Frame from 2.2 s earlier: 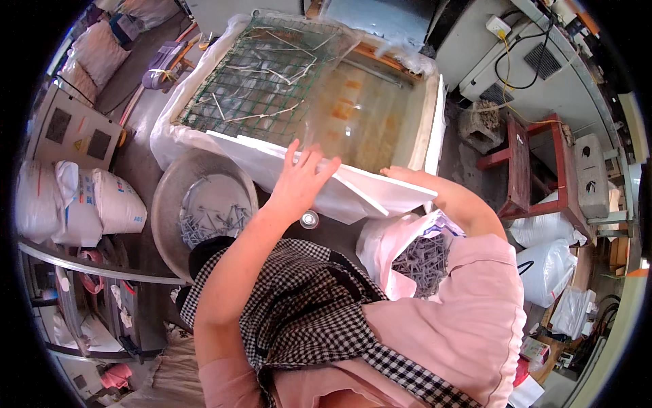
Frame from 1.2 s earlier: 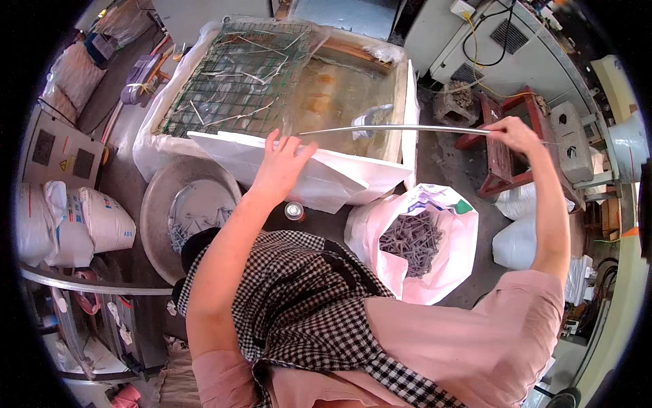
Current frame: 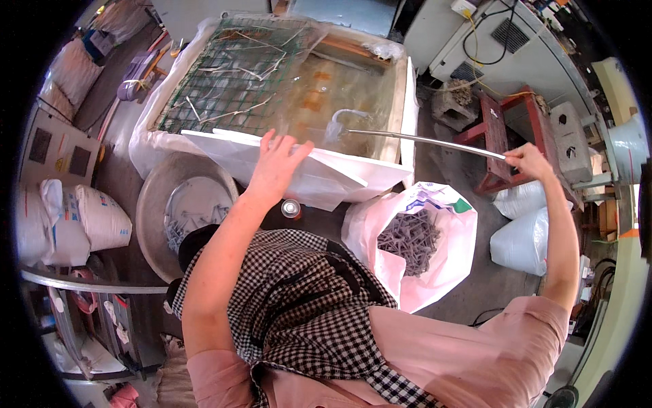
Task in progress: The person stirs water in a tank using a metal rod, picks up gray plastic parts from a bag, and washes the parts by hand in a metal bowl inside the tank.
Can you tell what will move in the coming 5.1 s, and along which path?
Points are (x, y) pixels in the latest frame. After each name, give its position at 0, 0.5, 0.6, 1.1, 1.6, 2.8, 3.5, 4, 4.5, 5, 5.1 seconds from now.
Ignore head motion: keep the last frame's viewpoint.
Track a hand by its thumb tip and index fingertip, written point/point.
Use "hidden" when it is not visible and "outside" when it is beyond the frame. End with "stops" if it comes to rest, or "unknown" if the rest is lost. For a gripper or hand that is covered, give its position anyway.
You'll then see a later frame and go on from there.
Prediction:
long metal rod: (433, 142) (360, 133) (354, 130) (334, 123) (338, 115) (333, 97) (331, 84) (373, 107) (345, 107) (345, 103) (351, 103)
right hand: (510, 162)/(507, 157) (418, 155)/(419, 152) (409, 152)/(410, 149) (389, 141)/(391, 139) (384, 137)/(387, 137) (374, 122)/(375, 123) (372, 100)/(371, 98) (445, 120)/(445, 120) (398, 126)/(401, 125) (396, 122)/(398, 121) (407, 127)/(410, 127)

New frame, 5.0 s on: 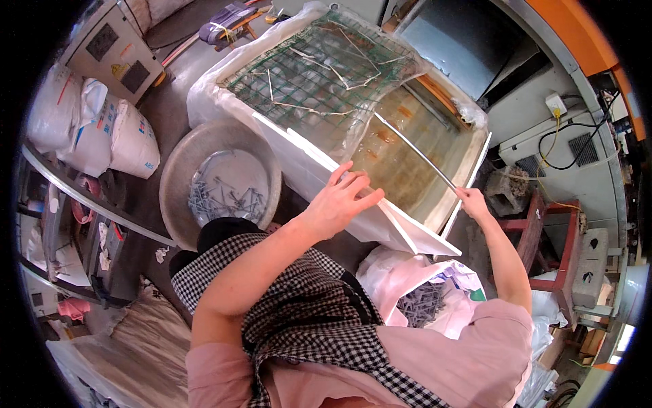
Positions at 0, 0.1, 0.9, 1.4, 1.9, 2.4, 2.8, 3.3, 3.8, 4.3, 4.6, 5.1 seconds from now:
long metal rod: (418, 151) (423, 154) (398, 131) (440, 158) (397, 168) (437, 171) (476, 184) hidden hidden hidden hidden hidden
white foam boards: (359, 206) (359, 206) (360, 200) (351, 206) (348, 207) (353, 200) (363, 200) (365, 193) (351, 189) (334, 162) stops
large bunch of gray plastic parts: (222, 199) (222, 199) (222, 199) (222, 199) (222, 199) (222, 199) (222, 199) (222, 199) (222, 199) (222, 199) (222, 199) (239, 223)
left hand: (357, 204)/(379, 194) (359, 204)/(381, 194) (362, 203)/(385, 191) (350, 216)/(373, 204) (348, 217)/(371, 205) (355, 201)/(378, 190) (356, 183)/(378, 175) (368, 173)/(391, 164) (285, 153)/(295, 122) (185, 247)/(178, 238) (209, 237)/(201, 225) (210, 177)/(204, 172)
right hand: (457, 191)/(458, 190) (465, 200)/(466, 200) (417, 151)/(416, 151) (494, 196)/(495, 192) (441, 192)/(442, 190) (495, 200)/(496, 195) (553, 245)/(551, 246) (459, 223)/(453, 218) (395, 104)/(384, 87) (255, 167)/(244, 159) (241, 192)/(236, 179) (232, 174)/(226, 162)

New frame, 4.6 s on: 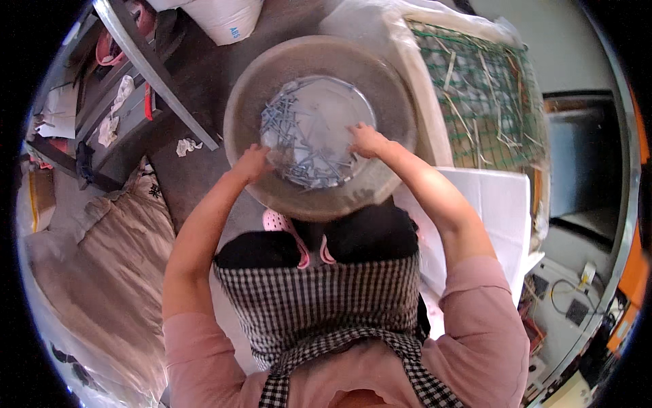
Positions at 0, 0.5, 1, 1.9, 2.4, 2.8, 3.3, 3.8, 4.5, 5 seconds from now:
large bunch of gray plastic parts: (293, 145) (305, 165) (323, 186) (312, 176) (323, 123) (333, 86) (400, 61) (539, 349) hidden hidden
left hand: (270, 169)/(267, 148) (304, 95)/(299, 83) (317, 181)/(320, 167) (320, 158)/(318, 159) (328, 116)/(324, 113) (342, 82)/(335, 75) (412, 65)/(389, 45) (538, 379)/(560, 365) (472, 376)/(478, 367) (256, 149)/(249, 153)
right hand: (348, 150)/(348, 129) (329, 108)/(331, 90) (332, 153)/(337, 139) (311, 173)/(319, 165) (316, 134)/(326, 109) (328, 101)/(341, 77) (394, 97)/(403, 78) (533, 370)/(558, 352) (462, 351)/(466, 342) (367, 153)/(372, 138)

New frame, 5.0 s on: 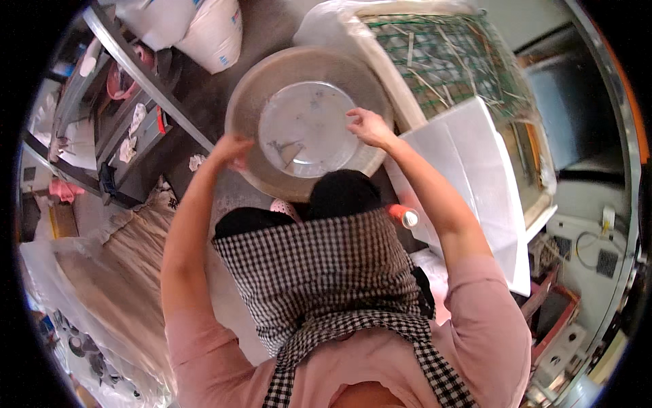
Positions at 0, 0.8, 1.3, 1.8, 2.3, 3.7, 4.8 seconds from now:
large metal bowl: (310, 124) (310, 124) (310, 124) (310, 124) (310, 124) (315, 127) outside
small bunch of gray plastic parts: (290, 153) (308, 137) (308, 175) (308, 174) (321, 113) hidden hidden
left hand: (253, 142)/(249, 148) (295, 160)/(304, 132) (303, 186)/(301, 174) (306, 181)/(310, 176) (316, 101)/(316, 105) (266, 172)/(270, 181) outside
right hand: (345, 129)/(349, 117) (324, 159)/(314, 137) (313, 180)/(308, 167) (309, 186)/(306, 162) (329, 119)/(325, 109) (418, 184)/(419, 181) (377, 79)/(371, 80)

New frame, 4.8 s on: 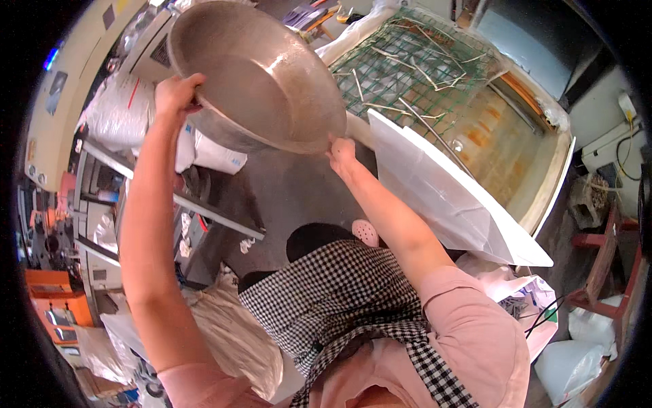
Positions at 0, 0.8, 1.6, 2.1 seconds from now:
large metal bowl: (257, 82) (324, 51) (328, 54) (317, 56)
left hand: (203, 75)/(198, 82) (322, 43)/(312, 45) (334, 53)/(319, 52) (317, 59)/(305, 58)
right hand: (329, 135)/(327, 137) (349, 134)/(343, 128) (351, 135)/(344, 133) (349, 138)/(341, 134)

